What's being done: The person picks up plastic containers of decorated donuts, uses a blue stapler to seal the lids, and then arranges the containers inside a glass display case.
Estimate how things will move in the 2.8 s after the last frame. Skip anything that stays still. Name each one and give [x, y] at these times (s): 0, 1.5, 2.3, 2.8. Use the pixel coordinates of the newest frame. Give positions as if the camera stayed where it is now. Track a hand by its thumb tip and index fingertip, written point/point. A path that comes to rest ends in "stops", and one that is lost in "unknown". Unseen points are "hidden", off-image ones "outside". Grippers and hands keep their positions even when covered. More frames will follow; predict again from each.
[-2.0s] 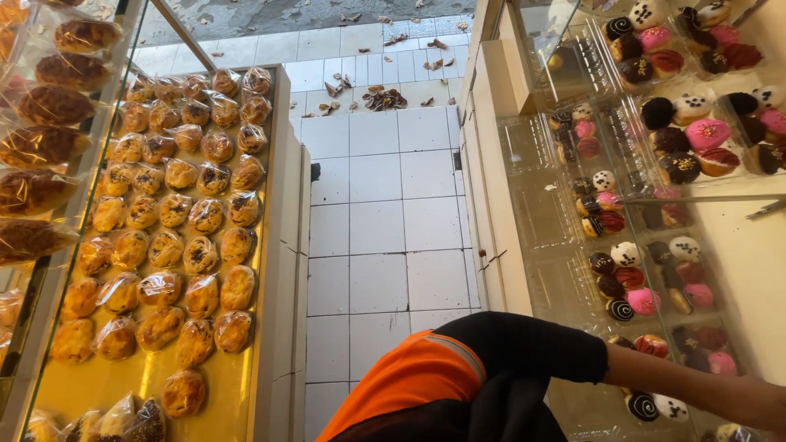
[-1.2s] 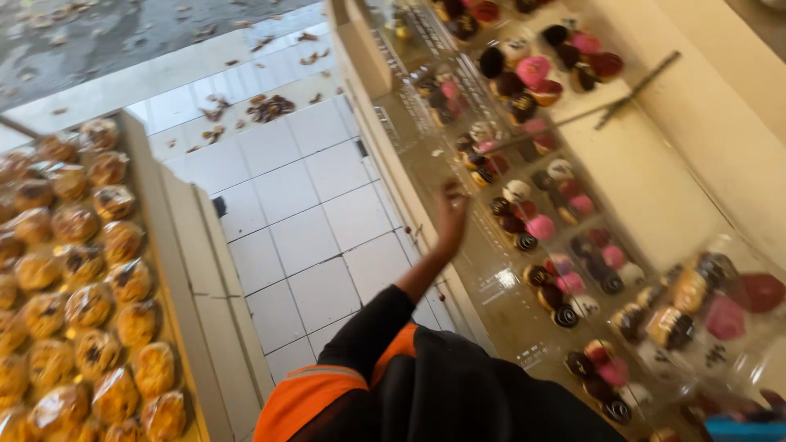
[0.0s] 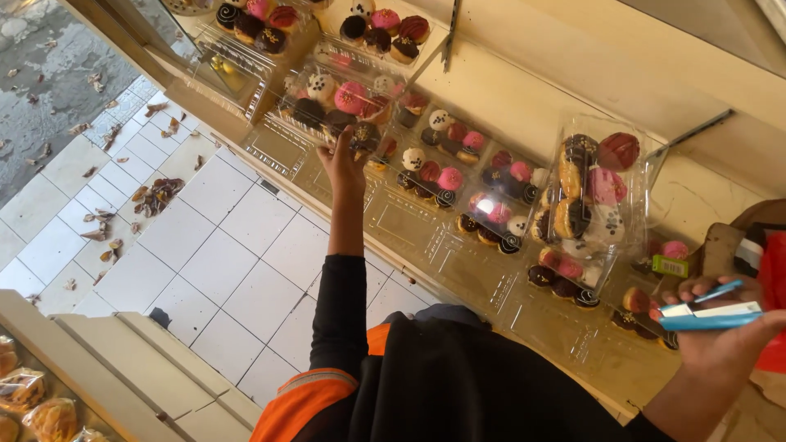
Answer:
blue stapler: [710, 312] [464, 279] [475, 270] [496, 274]
clear container of six donuts: [338, 108] [409, 280] [389, 280] [407, 268]
left hand: [348, 130]/[331, 137] [397, 311]/[381, 258] [400, 319]/[384, 261] [412, 311]/[399, 254]
right hand: [782, 321]/[720, 297] [467, 252]/[474, 282] [476, 241]/[476, 266] [512, 243]/[484, 264]

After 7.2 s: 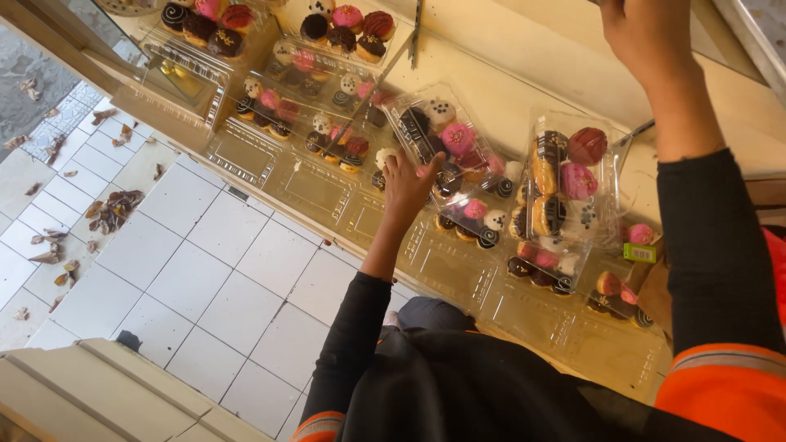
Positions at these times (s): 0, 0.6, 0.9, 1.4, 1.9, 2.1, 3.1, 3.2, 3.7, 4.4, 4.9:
blue stapler: hidden [493, 196] [510, 236] [559, 363] [563, 424] [540, 390] [467, 351] [481, 336] [544, 314] [656, 319] [587, 284]
small green staple box: [639, 253] [639, 253] [639, 253] [639, 253] [639, 253] [639, 253] [639, 253] [639, 253] [652, 276] [673, 313] [616, 293]
left hand: [441, 157]/[399, 147] [487, 195]/[469, 163] [486, 248]/[473, 219] [447, 337]/[437, 321] [431, 371]/[422, 354] [436, 329]/[435, 311] [404, 284]/[455, 293] [411, 273]/[464, 283] [509, 286]/[530, 299] [698, 339]/[679, 299] [608, 303]/[592, 280]

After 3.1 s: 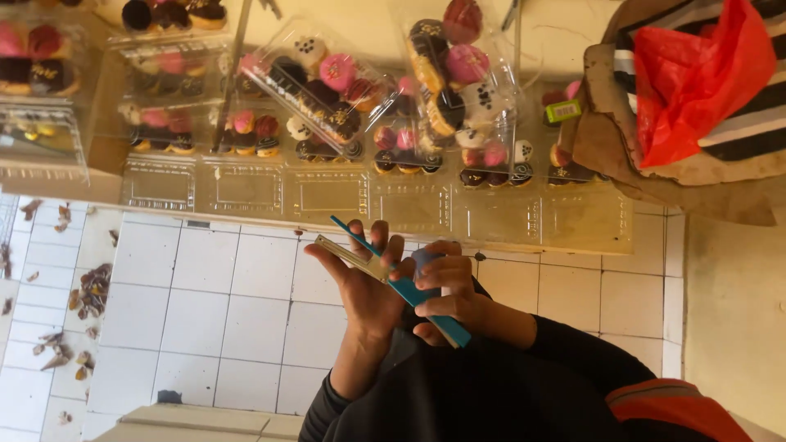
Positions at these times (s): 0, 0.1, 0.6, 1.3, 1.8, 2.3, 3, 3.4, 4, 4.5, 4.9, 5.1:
blue stapler: [395, 282] [405, 263] [454, 215] [575, 171] [517, 166] [514, 159] [511, 159] [515, 157] [516, 156] [519, 157] [516, 154] [521, 160]
small green staple box: [562, 112] [562, 112] [576, 131] [596, 161] [543, 166] [542, 156] [546, 156] [545, 157] [549, 153] [546, 150] [544, 147] [550, 148]
left hand: [314, 245]/[364, 232] [317, 231]/[368, 220] [400, 203]/[441, 206] [619, 173]/[592, 142] [543, 176]/[522, 160] [532, 171]/[511, 162] [529, 172]/[512, 158] [527, 170]/[512, 151] [528, 169]/[513, 153] [528, 168]/[512, 158] [538, 168]/[511, 141] [543, 166]/[512, 139]
right hand: [414, 338]/[425, 316] [435, 324]/[441, 293] [559, 125]/[544, 101] [624, 158]/[638, 141] [576, 167]/[569, 136] [573, 157]/[567, 135] [573, 161]/[566, 137] [567, 164]/[560, 142] [566, 154]/[559, 137] [551, 165]/[546, 148] [557, 158]/[558, 136] [560, 158]/[562, 138]

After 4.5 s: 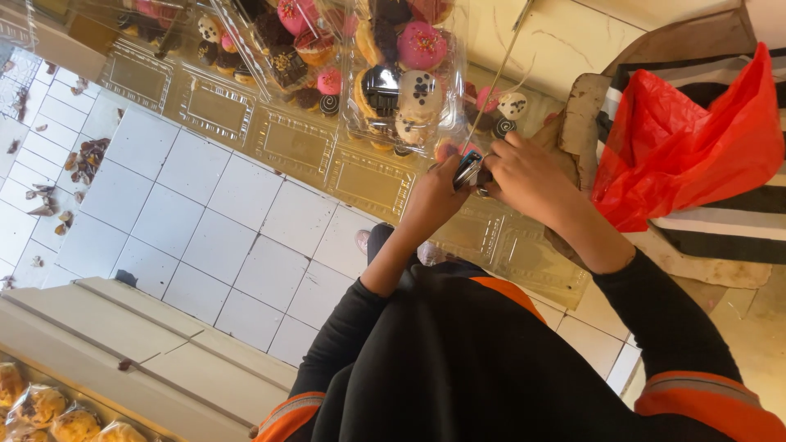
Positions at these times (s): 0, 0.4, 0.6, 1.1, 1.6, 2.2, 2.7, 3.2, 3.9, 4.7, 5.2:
blue stapler: [467, 171] [460, 166] [464, 174] [463, 218] [466, 233] [412, 235] [353, 217] [341, 197] [264, 154] [231, 85] [254, 85]
clear container of six donuts: [282, 31] [282, 31] [282, 31] [282, 31] [282, 31] [282, 31] [282, 31] [271, 14] [139, 91] [102, 103] [132, 84]
left hand: [472, 186]/[460, 169] [479, 189]/[461, 150] [484, 188]/[462, 148] [488, 198]/[470, 155] [487, 207]/[477, 171] [402, 234]/[405, 209] [325, 227]/[351, 174] [265, 37]/[253, 54] [148, 126]/[134, 99] [127, 137]/[125, 86] [151, 122]/[154, 72]
right hand: [492, 190]/[493, 170] [496, 185]/[505, 162] [497, 186]/[506, 166] [495, 186]/[507, 167] [482, 200]/[492, 177] [427, 257]/[440, 242] [361, 248]/[359, 213] [328, 212]/[338, 184] [258, 121]/[266, 150] [213, 33]/[245, 77] [235, 46]/[267, 76]

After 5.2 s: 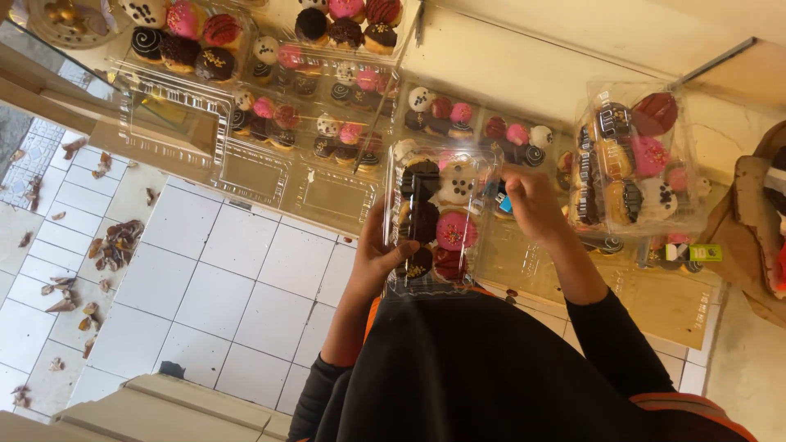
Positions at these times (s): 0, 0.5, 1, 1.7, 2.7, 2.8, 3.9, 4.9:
blue stapler: [505, 200] [501, 194] [495, 188] [498, 258] [500, 255] [496, 253] [459, 219] [672, 307]
clear container of six donuts: [437, 221] [440, 224] [435, 218] [468, 145] [468, 145] [468, 145] [468, 145] [483, 127]
clear container of six donuts: [348, 21] [348, 21] [348, 21] [348, 21] [351, 54] [337, 75] [385, 230] [486, 121]
left hand: [414, 246]/[394, 195] [421, 252]/[396, 200] [414, 246]/[388, 197] [379, 160]/[360, 142] [349, 69]/[323, 76] [333, 98]/[311, 101] [389, 257]/[343, 211] [474, 111]/[446, 71]
right hand: [515, 175]/[493, 186] [523, 153]/[493, 186] [520, 150]/[490, 177] [530, 190]/[463, 205] [522, 208]/[472, 226] [518, 207]/[474, 232] [459, 180]/[462, 206] [756, 261]/[697, 238]

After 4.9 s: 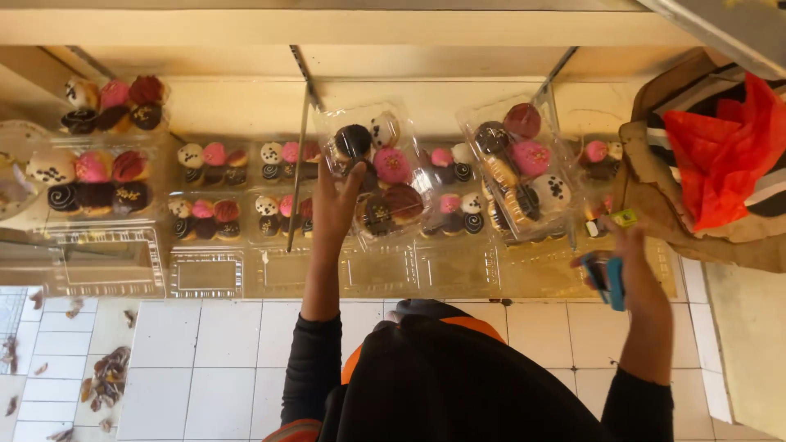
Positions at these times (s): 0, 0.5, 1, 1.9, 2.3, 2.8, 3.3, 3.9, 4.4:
blue stapler: [607, 280] [521, 214] [527, 211] [365, 300] [277, 254] [228, 245] [238, 199] [328, 142] [347, 187]
clear container of six donuts: [382, 177] [392, 167] [396, 129] stops
clear container of six donuts: [378, 174] [394, 139] [395, 110] stops
clear container of six donuts: [92, 182] [92, 182] [92, 182] [110, 177] [138, 243] [156, 261] [189, 255] [285, 158] [276, 155]
clear container of six donuts: [114, 104] [114, 104] [114, 104] [114, 104] [114, 104] [114, 104] [114, 104] [114, 104] [133, 99]
stack of clear donut containers: [522, 167] [479, 123] [480, 100] stops
left hand: [366, 168]/[333, 141] [364, 155]/[347, 140] [252, 205]/[251, 190] [135, 191]/[143, 211] [136, 265]/[132, 273] [164, 280]/[150, 272] [188, 281]/[167, 256] [146, 226]/[164, 206] [156, 106]/[167, 131]
right hand: [650, 219]/[607, 208] [552, 162]/[507, 170] [556, 165]/[511, 171] [363, 243]/[345, 285] [265, 208]/[264, 251] [200, 224]/[247, 237] [216, 172]/[255, 198] [314, 101]/[332, 133] [346, 144]/[342, 178]

